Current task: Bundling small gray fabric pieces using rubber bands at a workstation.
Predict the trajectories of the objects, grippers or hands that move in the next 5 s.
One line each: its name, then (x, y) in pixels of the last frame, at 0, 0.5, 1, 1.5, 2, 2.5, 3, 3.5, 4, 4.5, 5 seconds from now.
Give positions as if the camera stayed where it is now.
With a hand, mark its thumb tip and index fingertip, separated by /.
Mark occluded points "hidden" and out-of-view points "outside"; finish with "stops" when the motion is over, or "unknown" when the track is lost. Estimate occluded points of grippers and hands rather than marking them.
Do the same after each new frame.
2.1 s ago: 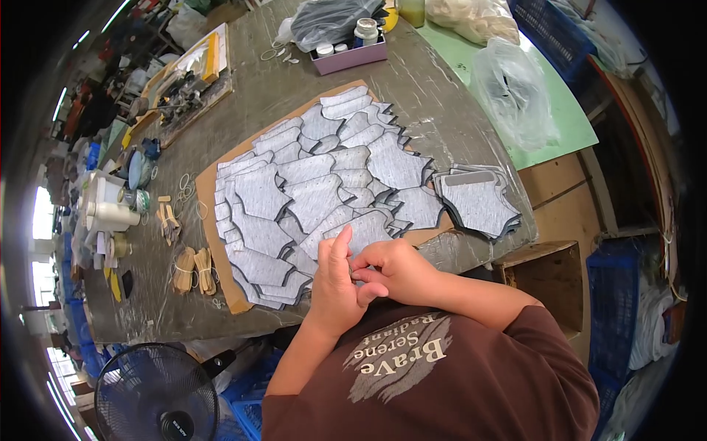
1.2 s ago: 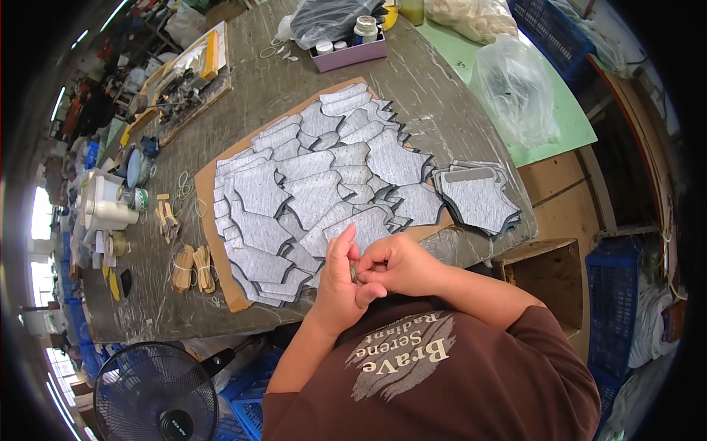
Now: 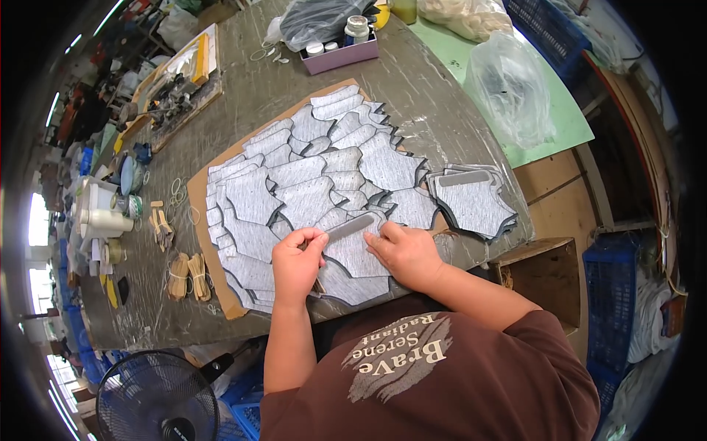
gray fabric panel: (359, 250) (359, 250) (363, 259) (472, 206) stops
gray fabric panel: (356, 286) (356, 286) (356, 286) (356, 286) (356, 286) (356, 286) (356, 286) (356, 286) (356, 286) (346, 283) (382, 275)
dark gray adhesive strip: (350, 227) (351, 226) (355, 237) (463, 181) stops
dark gray adhesive strip: hidden hidden hidden hidden (356, 285) (380, 294) (332, 270) (329, 269) (329, 267) (333, 263) (375, 256)
bunch of tan-backed strips: (317, 286) (323, 290) (329, 295) (335, 289) (327, 304) (320, 316) (315, 326) (316, 323) (320, 322) (330, 317) (341, 310)
left hand: (323, 237)/(324, 237) (326, 236)/(324, 237) (326, 251)/(318, 256) (309, 267)/(318, 237) (391, 316)/(348, 238) (360, 280)/(355, 272) (311, 284)/(309, 286) (308, 283)/(308, 285) (313, 282)/(313, 283) (313, 282)/(311, 284) (337, 266)/(329, 258)
right hand: (374, 252)/(370, 242) (374, 250)/(371, 240) (378, 241)/(379, 227) (491, 191)/(492, 180) (362, 290)/(362, 286) (368, 272)/(370, 280) (376, 277)/(362, 267) (377, 277)/(357, 265) (369, 274)/(359, 266) (369, 275)/(361, 255) (411, 246)/(409, 230)

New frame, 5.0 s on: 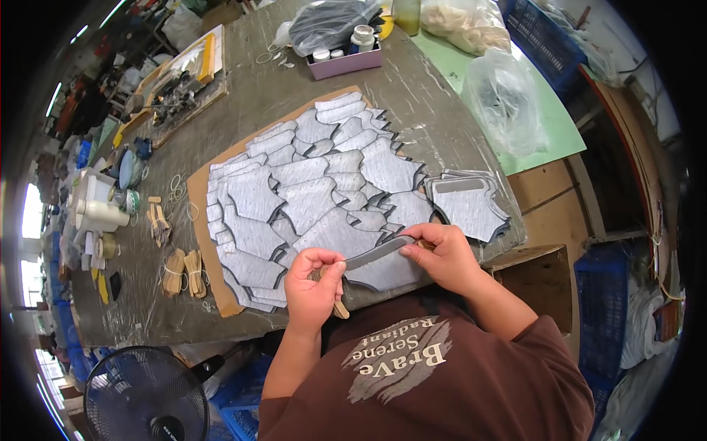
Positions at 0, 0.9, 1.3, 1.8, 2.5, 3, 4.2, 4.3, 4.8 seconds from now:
gray fabric panel: (383, 269) (465, 212) (465, 212) (465, 212) (465, 212) (465, 212) hidden hidden hidden
dark gray adhesive strip: (374, 254) (450, 191) (450, 191) (450, 191) (450, 191) (450, 191) hidden hidden hidden
dark gray adhesive strip: hidden (342, 286) (347, 283) (376, 298) (332, 244) (332, 241) (450, 189) stops
bunch of tan-backed strips: (339, 308) hidden hidden hidden (310, 302) hidden hidden hidden hidden
left hand: (337, 264)/(328, 256) (368, 304)/(335, 243) (376, 303)/(340, 241) (352, 278)/(353, 265) (308, 259)/(308, 259) (310, 255)/(309, 257) (356, 280)/(353, 264) (374, 292)/(355, 261) (379, 306)/(338, 238)
right hand: (409, 246)/(407, 230) (352, 293)/(351, 289) (353, 292)/(355, 290) (357, 272)/(360, 278) (369, 262)/(354, 251) (369, 262)/(357, 251) (416, 221)/(404, 225) (381, 258)/(373, 256) (353, 288)/(352, 287)

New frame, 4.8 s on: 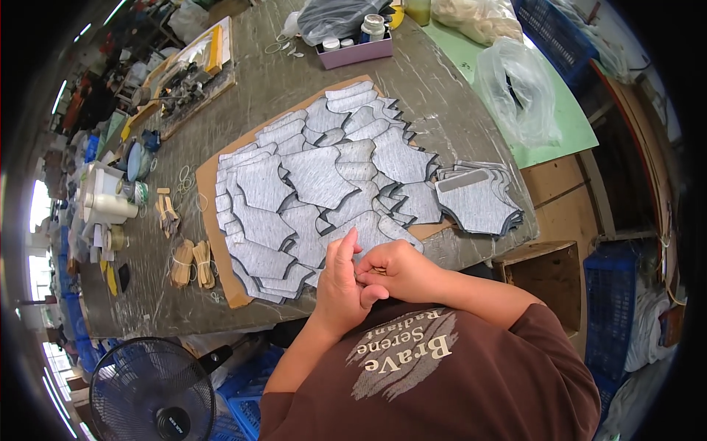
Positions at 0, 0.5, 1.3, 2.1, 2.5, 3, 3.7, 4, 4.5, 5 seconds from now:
gray fabric panel: (365, 233) (365, 233) (365, 233) (365, 233) (396, 244) (481, 202) (486, 206) stops
gray fabric panel: (388, 280) (388, 280) (388, 280) (388, 280) (388, 280) (393, 255) (367, 252) hidden hidden hidden
dark gray adhesive strip: (358, 272) (359, 295) (352, 230) (353, 225) (388, 227) (477, 179) stops
bunch of tan-backed strips: hidden hidden (321, 289) hidden hidden hidden (341, 318) hidden hidden hidden
left hand: (389, 299)/(349, 229) (354, 262)/(357, 247) (326, 241)/(327, 242) (327, 237)/(325, 239) (344, 258)/(339, 240) (389, 277)/(375, 250) (347, 277)/(341, 269) (400, 290)/(363, 234) (398, 299)/(362, 233) (374, 274)/(368, 241)
right hand: (363, 279)/(362, 279) (364, 277)/(364, 278) (380, 252)/(374, 242) (382, 251)/(376, 239) (414, 223)/(412, 212) (491, 185)/(493, 174) (390, 274)/(382, 266) (369, 274)/(366, 270) (369, 281)/(367, 278) (370, 283)/(372, 284)

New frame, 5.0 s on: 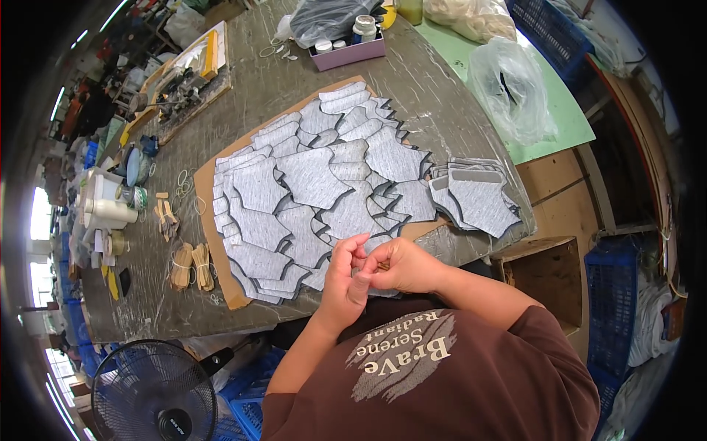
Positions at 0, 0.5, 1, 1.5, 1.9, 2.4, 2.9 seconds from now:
gray fabric panel: hidden hidden (373, 268) (373, 268) (373, 268) (373, 268) (414, 264)
dark gray adhesive strip: (359, 284) (369, 282) (346, 242) (364, 250) (364, 248) (364, 247) (401, 240)
bunch of tan-backed strips: hidden hidden (320, 297) (327, 301) (331, 301) (337, 301) (344, 301)
left hand: (369, 273)/(363, 240) (370, 274)/(375, 262) (320, 255)/(315, 251) (335, 257)/(335, 255) (335, 256)/(337, 255) (336, 254)/(336, 253) (345, 264)/(346, 256)
right hand: (366, 282)/(369, 283) (376, 272)/(367, 277) (422, 247)/(428, 247) (402, 276)/(389, 262) (400, 275)/(390, 262) (399, 272)/(391, 263) (429, 239)/(427, 224)

